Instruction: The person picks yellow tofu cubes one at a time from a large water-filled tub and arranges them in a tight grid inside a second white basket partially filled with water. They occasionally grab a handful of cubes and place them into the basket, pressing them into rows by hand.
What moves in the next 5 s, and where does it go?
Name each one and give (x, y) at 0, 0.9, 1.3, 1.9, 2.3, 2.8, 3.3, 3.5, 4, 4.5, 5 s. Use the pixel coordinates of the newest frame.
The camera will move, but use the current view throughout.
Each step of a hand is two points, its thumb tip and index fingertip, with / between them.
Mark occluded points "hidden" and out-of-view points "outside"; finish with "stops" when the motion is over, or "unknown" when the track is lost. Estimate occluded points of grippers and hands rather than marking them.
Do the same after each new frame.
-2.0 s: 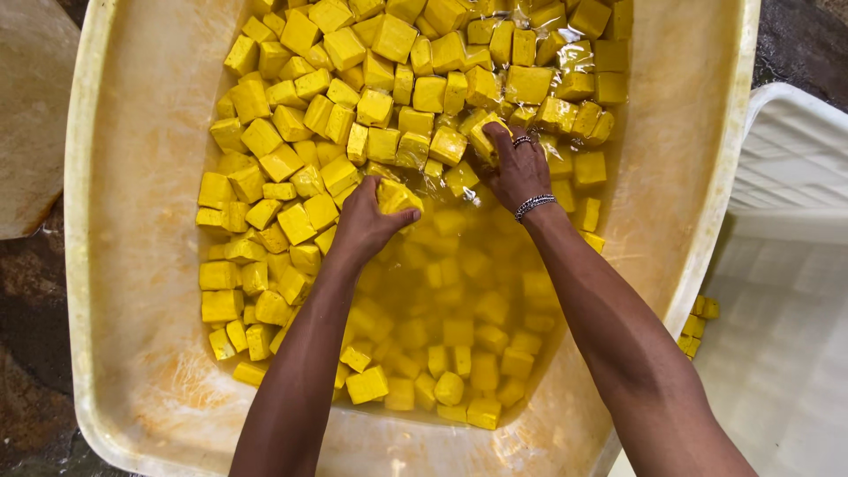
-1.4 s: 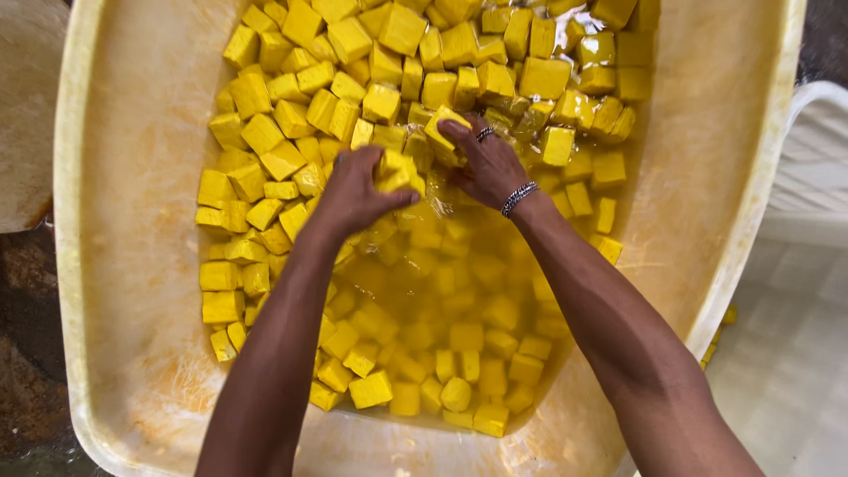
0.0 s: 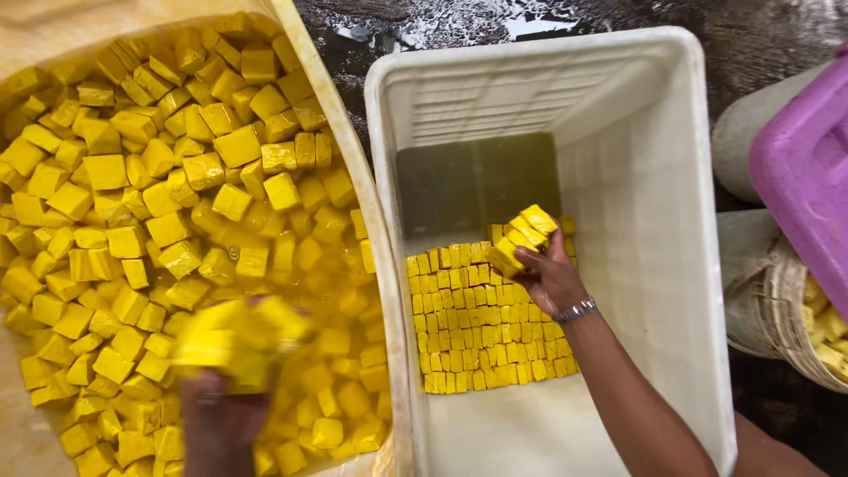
handful of yellow tofu cubes: (522, 238) (457, 237) hidden hidden hidden hidden hidden hidden hidden hidden hidden
handful of yellow tofu cubes: (241, 342) (496, 83) (544, 77) (529, 136) (506, 201) (538, 266) (626, 293) (733, 382) outside (626, 466) (635, 458)
yellow tofu cube: hidden hidden hidden hidden hidden hidden (288, 213) (319, 286) hidden hidden hidden
left hand: (209, 370)/(234, 303) (452, 139)/(431, 133) (481, 154)/(484, 150) (476, 137)/(506, 164) (505, 170)/(515, 177) (278, 170)/(243, 171) (299, 208)/(267, 203) (324, 292)/(295, 286) (528, 324)/(547, 312) (505, 323)/(528, 306) (502, 329)/(530, 309)
right hand: (517, 249)/(533, 212) (461, 273)/(436, 237) (490, 207)/(493, 147) (517, 204)/(524, 165) (524, 244)/(543, 184) (544, 289)/(559, 259) (561, 299)/(591, 257) (573, 328)/(619, 274) (560, 380)/(598, 354) (543, 369)/(571, 341) (536, 376)/(570, 343)

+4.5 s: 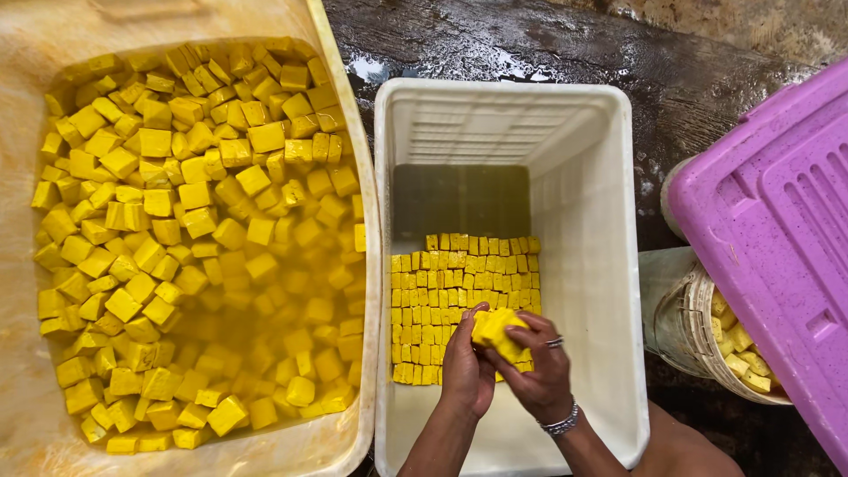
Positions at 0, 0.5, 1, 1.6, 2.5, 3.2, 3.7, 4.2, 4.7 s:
handful of yellow tofu cubes: (498, 333) (506, 333) (519, 321) (441, 211) (404, 218) (412, 218) hidden hidden hidden
left hand: (463, 315)/(485, 305) (461, 320)/(487, 309) (455, 328)/(481, 312) (390, 208)/(361, 178) (388, 223)/(358, 197) (394, 219)/(365, 189) (379, 190)/(368, 173) (273, 282)/(267, 273) (299, 224)/(278, 214)
right hand: (490, 354)/(513, 329) (485, 362)/(512, 331) (487, 351)/(523, 311) (433, 258)/(440, 225) (400, 267)/(384, 251) (443, 250)/(435, 235) (401, 190)/(393, 178) (349, 207)/(358, 192) (332, 218)/(341, 200)

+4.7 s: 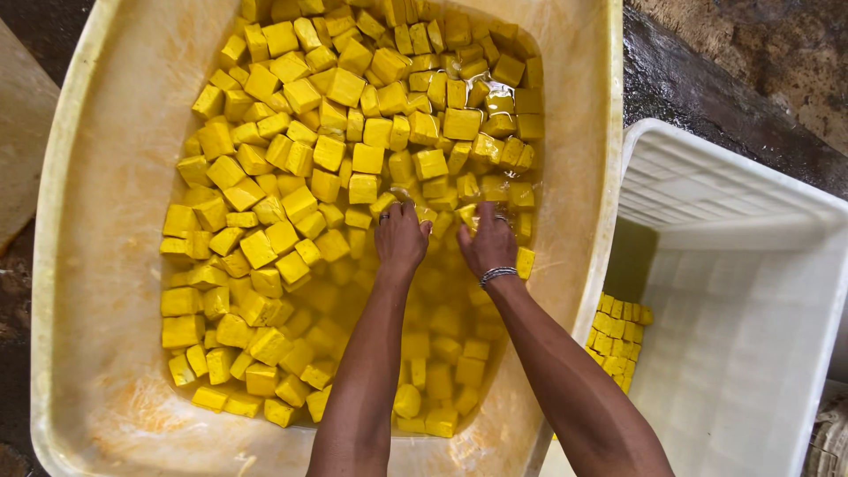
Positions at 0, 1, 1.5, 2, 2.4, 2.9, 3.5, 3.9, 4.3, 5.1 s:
handful of yellow tofu cubes: (470, 219) (446, 200) (433, 190) (432, 206) (440, 203) (440, 202) (427, 231) (430, 234) (424, 254) (430, 243)
handful of yellow tofu cubes: (404, 209) (409, 260) (411, 284) (359, 312) (381, 269) (376, 287) (348, 271) (404, 308) (410, 299) (413, 299)
left hand: (431, 224)/(411, 205) (409, 286)/(400, 262) (416, 303)/(406, 275) (361, 327)/(356, 295) (388, 268)/(383, 264) (384, 289)/(378, 284) (359, 280)/(355, 260) (403, 326)/(401, 295) (417, 313)/(417, 303) (421, 299)/(419, 294)
right hand: (464, 228)/(479, 213) (456, 245)/(466, 228) (437, 209)/(434, 187) (446, 225)/(426, 199) (451, 230)/(434, 201) (440, 221)/(446, 185) (443, 258)/(420, 232) (440, 268)/(428, 233) (436, 279)/(421, 250) (425, 270)/(418, 236)

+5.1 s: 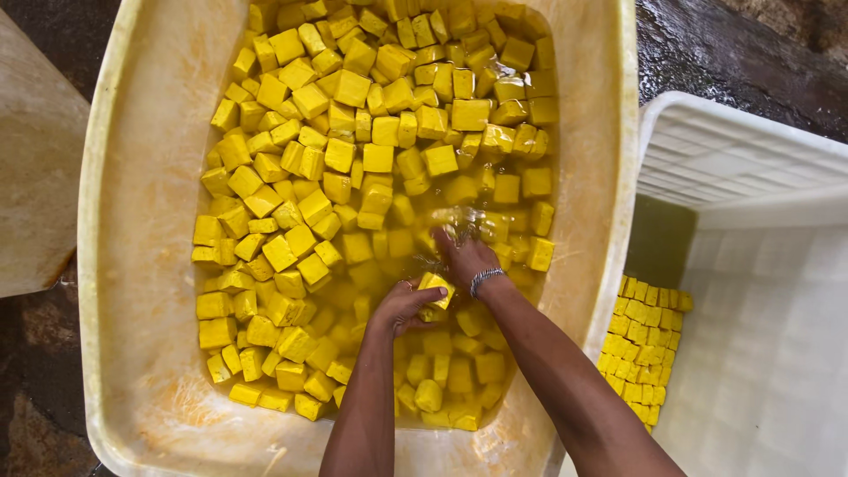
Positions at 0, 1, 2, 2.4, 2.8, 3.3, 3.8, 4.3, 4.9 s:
handful of yellow tofu cubes: (448, 236) (672, 269) (672, 289) stops
handful of yellow tofu cubes: (435, 293) (691, 249) (622, 294) (645, 322) (632, 318) (631, 321) (630, 309) (585, 273) (587, 277)
left hand: (442, 293)/(441, 288) (699, 251)/(690, 233) (613, 282)/(618, 283) (618, 289)/(635, 308) (613, 296)/(618, 291) (591, 316)/(591, 308) (641, 295)/(626, 261) (600, 265)/(607, 266) (599, 268)/(605, 267)
right hand: (446, 264)/(437, 229) (673, 287)/(674, 252) (617, 317)/(629, 281) (646, 334)/(663, 307) (621, 339)/(649, 313) (632, 334)/(662, 311) (618, 311)/(642, 294) (587, 276)/(569, 266) (595, 284)/(590, 283)

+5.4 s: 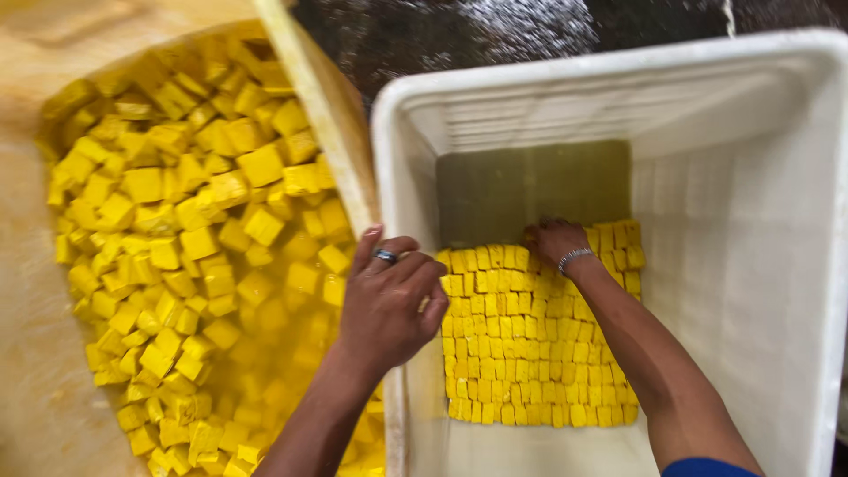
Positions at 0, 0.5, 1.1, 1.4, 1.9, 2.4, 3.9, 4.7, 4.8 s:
handful of yellow tofu cubes: hidden hidden hidden (361, 241) (361, 228) (306, 250) (342, 273) (350, 256) (343, 247)
handful of yellow tofu cubes: hidden hidden hidden hidden (351, 312) hidden (333, 343) (317, 282) (323, 280)
left hand: (434, 287)/(437, 279) (442, 243)/(434, 204) (302, 343)/(286, 335) (311, 343)/(291, 336) (350, 309)/(349, 312) (379, 317)/(371, 312) (332, 359)/(327, 328) (310, 285)/(315, 267) (315, 279)/(315, 269)
right hand: (526, 244)/(527, 235) (451, 209)/(438, 195) (368, 228)/(384, 208) (373, 259)/(373, 226) (387, 262)/(378, 221) (319, 264)/(314, 236) (375, 285)/(341, 262) (365, 277)/(354, 230) (343, 263)/(340, 208)

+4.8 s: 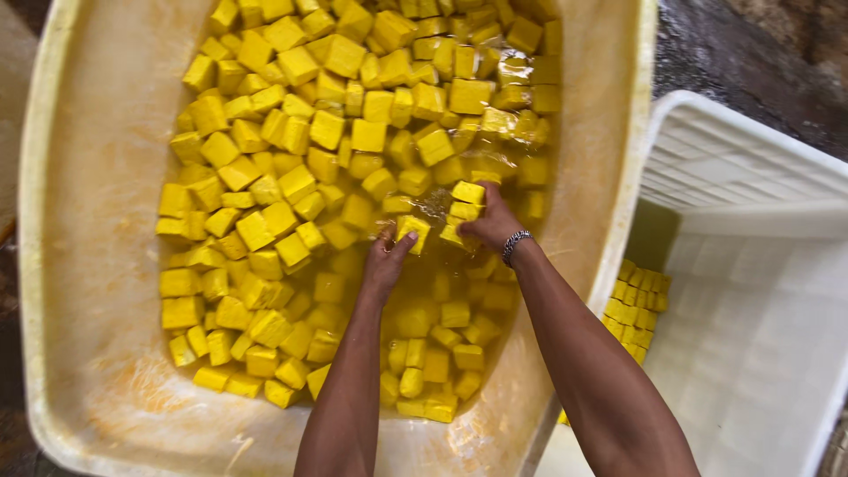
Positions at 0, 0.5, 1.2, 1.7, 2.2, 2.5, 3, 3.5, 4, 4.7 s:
handful of yellow tofu cubes: (464, 212) (735, 252) (547, 256) (546, 253) (600, 262) stops
handful of yellow tofu cubes: (412, 235) (411, 250) (417, 282) (438, 263) (445, 334) (550, 426) (630, 460) (647, 460) (658, 459) (647, 371)
left hand: (417, 230)/(397, 222) (407, 248)/(404, 225) (420, 289)/(413, 270) (442, 256)/(427, 243) (422, 320)/(444, 307) (504, 380)/(534, 379) (582, 415)/(608, 408) (599, 451)/(599, 409) (595, 463)/(596, 416) (651, 379)/(630, 336)
right hand: (452, 225)/(464, 178) (717, 281)/(767, 216) (551, 270)/(534, 247) (544, 271)/(538, 236) (574, 432)/(600, 395) (570, 473)/(575, 420) outside/(660, 443) (654, 464)/(689, 435) (662, 468)/(703, 435) (634, 382)/(668, 352)

